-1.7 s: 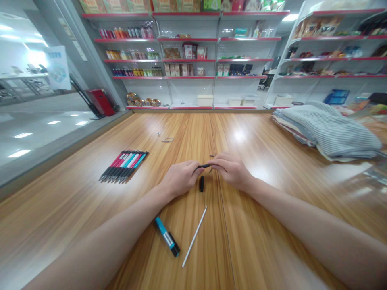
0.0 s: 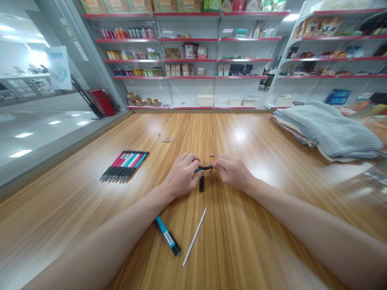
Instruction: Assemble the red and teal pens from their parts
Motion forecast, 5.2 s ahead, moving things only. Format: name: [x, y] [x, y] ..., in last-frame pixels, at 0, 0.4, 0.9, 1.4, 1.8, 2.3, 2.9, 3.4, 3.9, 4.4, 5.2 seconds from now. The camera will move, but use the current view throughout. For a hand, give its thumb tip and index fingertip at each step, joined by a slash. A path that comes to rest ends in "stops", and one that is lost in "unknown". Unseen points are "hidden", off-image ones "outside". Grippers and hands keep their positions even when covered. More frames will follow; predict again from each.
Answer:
teal pen with black grip: [203, 168] [203, 168] [205, 169] [203, 171] [206, 172] [202, 167] [197, 164] [227, 184] [231, 177] [235, 178] [222, 161]
left hand: [203, 172]/[203, 169] [203, 171]/[202, 170] [203, 170]/[202, 173] [204, 173]/[203, 172] [203, 173]/[204, 174] [201, 168]/[199, 167] [201, 168]/[202, 164] [211, 187]/[220, 181] [208, 182]/[219, 175] stops
right hand: [216, 165]/[216, 170] [216, 165]/[216, 170] [212, 170]/[218, 174] [213, 170]/[221, 175] [214, 170]/[223, 177] [213, 170]/[220, 176] [210, 168]/[209, 162] [216, 168]/[209, 157] [222, 152]/[221, 152] [222, 152]/[223, 155] [229, 146]/[229, 147]

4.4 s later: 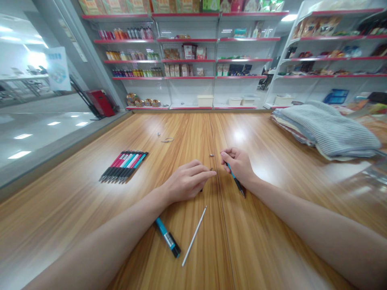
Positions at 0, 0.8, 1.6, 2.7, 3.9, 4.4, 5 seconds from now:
teal pen with black grip: [235, 178] [221, 161] [217, 152] [207, 158] hidden hidden [107, 162]
left hand: [206, 180]/[219, 175] [207, 183]/[218, 177] [202, 172]/[205, 172] [196, 166]/[200, 162] unknown
right hand: [221, 152]/[222, 155] [228, 145]/[228, 147] [213, 163]/[211, 153] [218, 157]/[216, 154] [217, 162]/[213, 156] stops

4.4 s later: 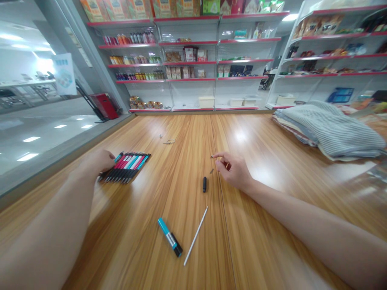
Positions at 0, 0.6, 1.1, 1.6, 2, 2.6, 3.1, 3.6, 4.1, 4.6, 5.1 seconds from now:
teal pen barrel: [170, 237] [170, 237] [170, 237] [177, 245] [186, 196] [194, 167] [196, 168] [196, 168] [201, 168] [195, 161] [191, 158]
white ink refill: [196, 236] [196, 236] [196, 236] [196, 236] [196, 222] [203, 200] [204, 199] [204, 201] [202, 203] [204, 165] [206, 160]
right hand: [218, 163]/[214, 158] [219, 164]/[214, 159] [223, 159]/[219, 157] [216, 183]/[209, 180] [213, 204]/[212, 207] [217, 191]/[214, 190] [211, 184]/[204, 182] [210, 185]/[204, 185] [214, 198]/[213, 198] [217, 166]/[216, 167] [219, 165]/[214, 164]

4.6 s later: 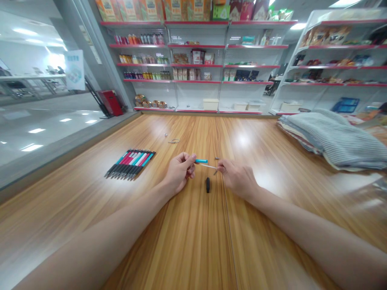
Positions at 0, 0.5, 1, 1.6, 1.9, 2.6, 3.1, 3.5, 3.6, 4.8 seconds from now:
teal pen barrel: [200, 161] [196, 158] [210, 171] hidden hidden hidden [202, 177] [202, 173] [201, 173] [197, 167]
white ink refill: [209, 166] [211, 161] [206, 158] [199, 153] [205, 162] hidden hidden hidden hidden hidden
black pen grip section: [208, 185] [208, 185] [208, 185] [207, 188] [212, 174] [215, 170] [211, 172] [212, 169] [211, 168] [206, 161]
left hand: [197, 156]/[188, 163] [193, 154]/[185, 161] [211, 174]/[214, 168] [198, 161]/[201, 160] [203, 166]/[202, 173] [209, 176]/[208, 181] [210, 178]/[214, 179] [209, 174]/[210, 177] [209, 174]/[208, 177] [204, 167]/[201, 173]
right hand: [221, 168]/[221, 169] [223, 167]/[218, 166] [222, 168]/[217, 167] [215, 185]/[207, 187] [217, 178]/[212, 175] [219, 172]/[214, 171] [216, 175]/[213, 173] [224, 171]/[214, 164] [225, 169]/[217, 166] [207, 189]/[217, 150]

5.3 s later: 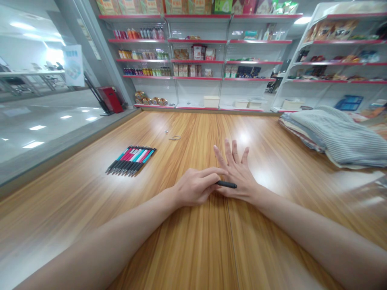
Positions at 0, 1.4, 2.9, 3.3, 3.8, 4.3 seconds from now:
teal pen barrel: [216, 183] [205, 169] stops
black pen grip section: [228, 184] [212, 167] [214, 166] stops
left hand: [217, 187]/[219, 186] [209, 171]/[205, 175] [210, 172]/[209, 171] [210, 171]/[208, 165] [208, 170]/[206, 169] [208, 170]/[206, 170]
right hand: [210, 185]/[215, 148] [221, 164]/[221, 167] [221, 171]/[215, 163] [219, 168]/[215, 166] stops

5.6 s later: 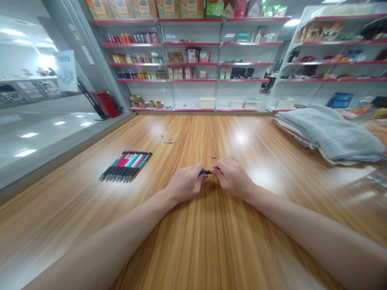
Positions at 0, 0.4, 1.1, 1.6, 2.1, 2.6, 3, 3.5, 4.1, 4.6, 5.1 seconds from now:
black pen grip section: [209, 172] [210, 172] [213, 169] [212, 170] [215, 170] [220, 162] [218, 162] [219, 166] [218, 168] [216, 171] [216, 165]
left hand: [206, 176]/[204, 176] [206, 175]/[203, 176] [207, 175]/[206, 174] [203, 174]/[206, 176] [206, 175]/[207, 176] [202, 170]/[202, 176] [203, 171]/[201, 178] [202, 175]/[199, 181] [203, 176]/[199, 181] [204, 177]/[200, 181] [205, 176]/[205, 177]
right hand: [213, 170]/[215, 173] [212, 173]/[214, 173] [214, 174]/[211, 170] [214, 172]/[208, 169] [213, 174]/[210, 171] [224, 164]/[216, 161] [220, 169]/[215, 163] [217, 170]/[216, 171] [217, 171]/[215, 173] [216, 172]/[213, 174] [214, 171]/[211, 168]

